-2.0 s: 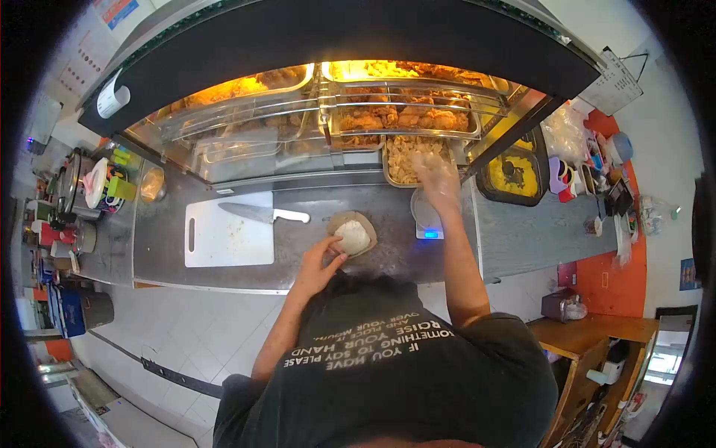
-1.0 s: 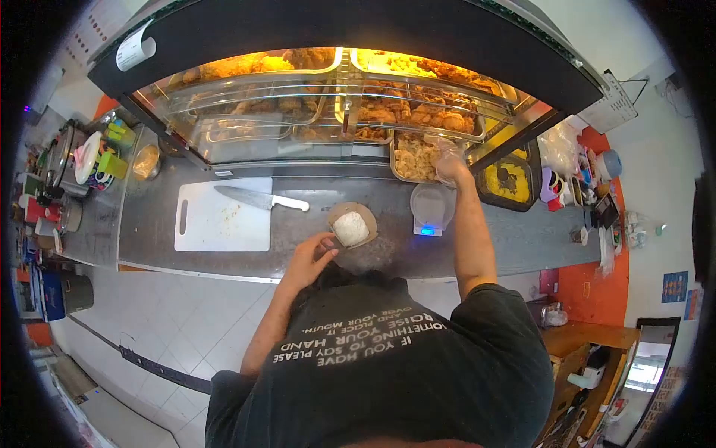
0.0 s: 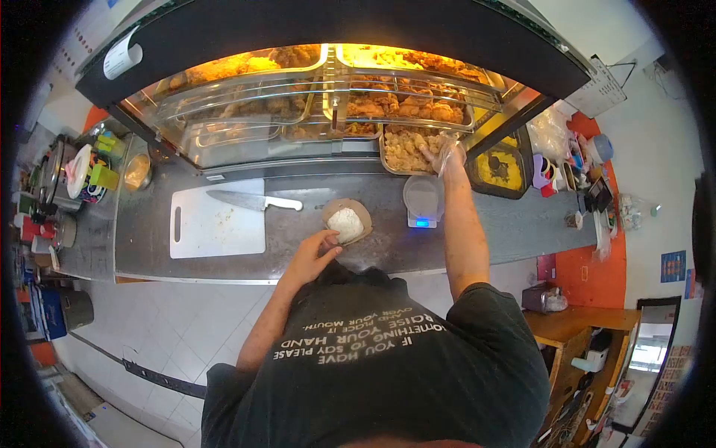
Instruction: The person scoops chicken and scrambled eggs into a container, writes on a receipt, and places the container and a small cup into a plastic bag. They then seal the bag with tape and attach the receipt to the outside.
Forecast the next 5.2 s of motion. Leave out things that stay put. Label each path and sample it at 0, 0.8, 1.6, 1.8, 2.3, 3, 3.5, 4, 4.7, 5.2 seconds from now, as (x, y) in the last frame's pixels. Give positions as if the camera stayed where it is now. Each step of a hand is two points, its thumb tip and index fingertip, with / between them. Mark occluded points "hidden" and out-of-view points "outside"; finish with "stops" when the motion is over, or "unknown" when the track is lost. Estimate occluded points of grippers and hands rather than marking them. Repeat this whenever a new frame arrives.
clear plastic bowl: (424, 196) (424, 196) (425, 202) (418, 205) (349, 214) (425, 209) (429, 204) stops
sliding glass door: (248, 118) (248, 118) (248, 118) (248, 118) (248, 118) (248, 118) (248, 118) (248, 118) (248, 118) (417, 109)
left hand: (338, 250)/(337, 234) (344, 249)/(343, 234) (322, 234)/(313, 232) (337, 234)/(332, 247) (332, 235)/(335, 243) (324, 228)/(323, 232) (323, 217)/(322, 216) (437, 218)/(441, 205) (431, 175)/(423, 173) (134, 70)/(109, 79)
right hand: (445, 133)/(445, 131) (432, 190)/(431, 192) (436, 214)/(432, 217) (434, 215)/(433, 217) (380, 228)/(382, 204) (439, 219)/(436, 220) (448, 138)/(426, 132) (452, 175)/(447, 168) (425, 214)/(428, 204) (342, 123)/(354, 126)

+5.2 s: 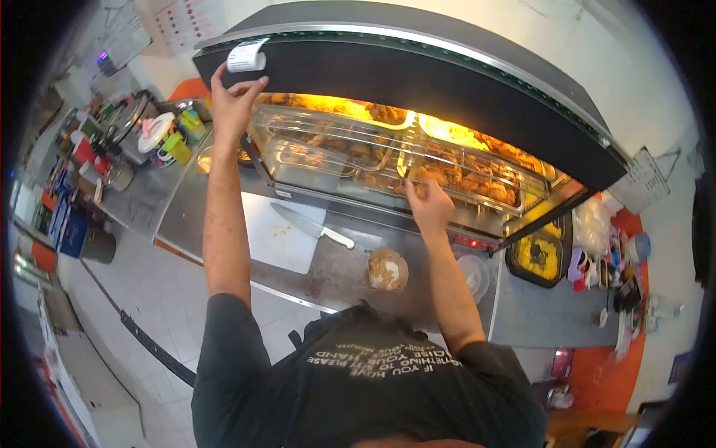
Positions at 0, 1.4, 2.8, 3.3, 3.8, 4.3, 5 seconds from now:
brown paper takeaway box: (387, 270) (383, 271) (548, 317) stops
white paper receipt: (246, 57) (299, 205) (586, 259) (593, 250) (598, 239) stops
brown sauce packet: hidden hidden hidden hidden hidden (604, 251) (620, 254)
small green condiment packet: hidden hidden hidden hidden (594, 231) (609, 240) (628, 253)
sliding glass door: (475, 185) (444, 170) hidden hidden hidden hidden hidden
left hand: (257, 75)/(229, 70) (308, 234)/(301, 193) (581, 279)/(588, 250) (591, 268)/(589, 242) (596, 254)/(594, 231) stops
right hand: (412, 183)/(421, 187) (405, 270)/(407, 274) (589, 295)/(588, 290) (572, 220)/(569, 217) (596, 235)/(593, 234) (610, 250)/(611, 251) (631, 248)/(628, 246)

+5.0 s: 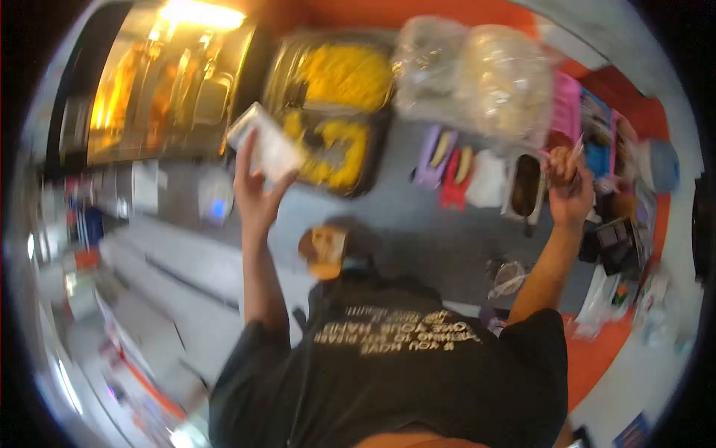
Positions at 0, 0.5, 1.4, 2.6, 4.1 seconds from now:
white paper receipt: (265, 143) (222, 223) (265, 177) (315, 197) (310, 194)
black mesh food cover: (330, 110) (330, 110) (308, 109) (272, 91) (262, 90)
black serving scoop: (309, 141) (309, 141) (309, 141) (297, 151) (296, 152)
brown sauce packet: (568, 162) (317, 247) (323, 243) stops
small green condiment packet: (563, 174) (299, 262) hidden hidden hidden
left hand: (296, 170)/(254, 130) (239, 236)/(224, 212) (250, 159)/(269, 157) (304, 180)/(313, 190) (297, 176)/(310, 187)
right hand: (579, 163)/(568, 154) (295, 264)/(294, 252) (335, 162)/(334, 181) (291, 158)/(297, 150) (305, 175)/(309, 170)

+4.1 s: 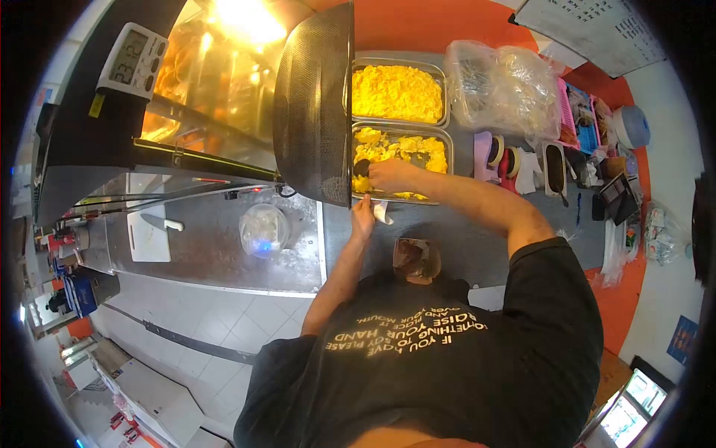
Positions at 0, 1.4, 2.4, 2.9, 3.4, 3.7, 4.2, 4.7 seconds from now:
white paper receipt: (380, 211) (384, 219) (399, 213) (394, 214) (363, 205) (369, 207) (377, 209) (351, 252)
black mesh food cover: (314, 106) (317, 115) (320, 119) (321, 120) (322, 115) (322, 113) (321, 111) (320, 123)
black serving scoop: (362, 168) (411, 164) (418, 163) (409, 171) (370, 174) (372, 168) (375, 158) (437, 171)
left hand: (364, 194)/(377, 204) (367, 205)/(384, 205) (374, 197)/(394, 199) (367, 198)/(388, 200) (370, 197)/(368, 200) (373, 195)/(365, 196) (380, 209)/(362, 198) (355, 252)/(343, 234)
right hand: (381, 189)/(382, 185) (417, 161)/(419, 163) (420, 176)/(419, 172) (407, 186)/(410, 186) (366, 178)/(366, 174) (349, 182)/(348, 180) (366, 156)/(363, 158) (447, 175)/(439, 173)

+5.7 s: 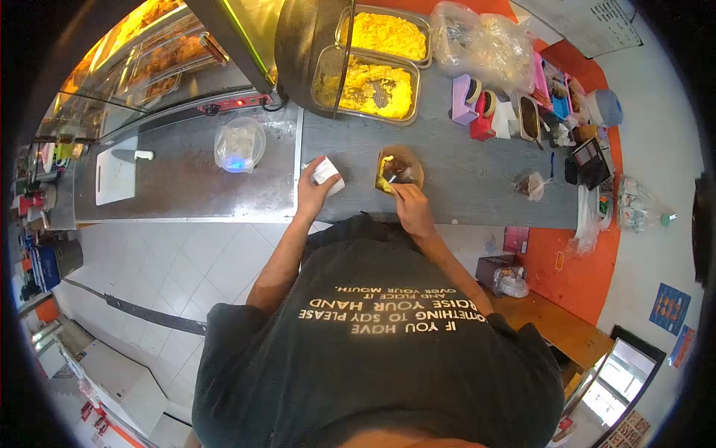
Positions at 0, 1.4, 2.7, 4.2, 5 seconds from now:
white paper receipt: (327, 176) (320, 164) (463, 177) (463, 175) (466, 164)
black serving scoop: (390, 175) (387, 93) stops
blue pen: (552, 166) (552, 166) (503, 192) (481, 205) (468, 183)
left hand: (338, 178)/(325, 159) (332, 164)/(320, 145) (474, 193)/(468, 169) (472, 197)/(468, 168) (471, 205)/(468, 168)
right hand: (396, 193)/(396, 186) (513, 117)/(504, 118) (496, 178)/(495, 182) (477, 190)/(479, 196) (475, 175)/(470, 163)

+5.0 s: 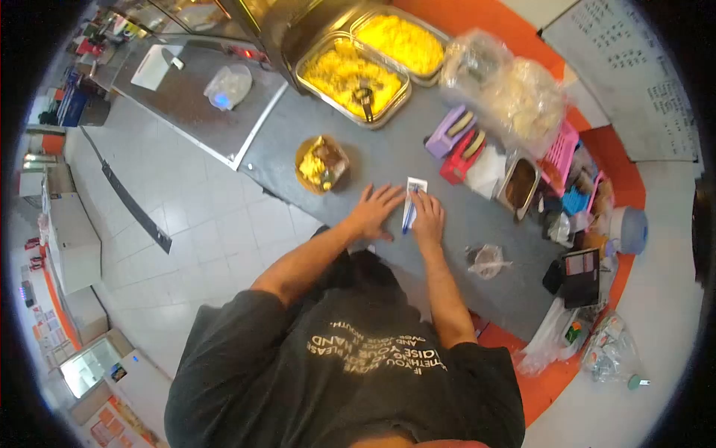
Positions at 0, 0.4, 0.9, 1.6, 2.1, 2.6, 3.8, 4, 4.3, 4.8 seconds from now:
brown paper takeaway box: (321, 164) (321, 164) (321, 164) (321, 164) (321, 164) (321, 164) (350, 166) (345, 162) (348, 168) (346, 171)
black mesh food cover: (293, 34) (293, 34) (339, 17) (371, 51) (365, 44) (364, 51) stops
blue pen: (408, 217) (396, 193) stops
left hand: (392, 238)/(405, 196) (321, 188)/(318, 166) (259, 86)/(258, 77) (331, 65)/(314, 46) (320, 53)/(306, 38) (292, 182)/(296, 142) (337, 176)/(337, 154) (339, 162)/(337, 129) (333, 171)/(341, 157) (337, 165)/(339, 147)
right hand: (416, 210)/(414, 194) (358, 39)/(380, 31) (380, 36)/(395, 20) (394, 71)/(419, 91) (383, 55)/(414, 77) (347, 188)/(361, 154) (353, 179)/(378, 167) (348, 173)/(375, 143) (348, 179)/(351, 161) (396, 217)/(422, 203)

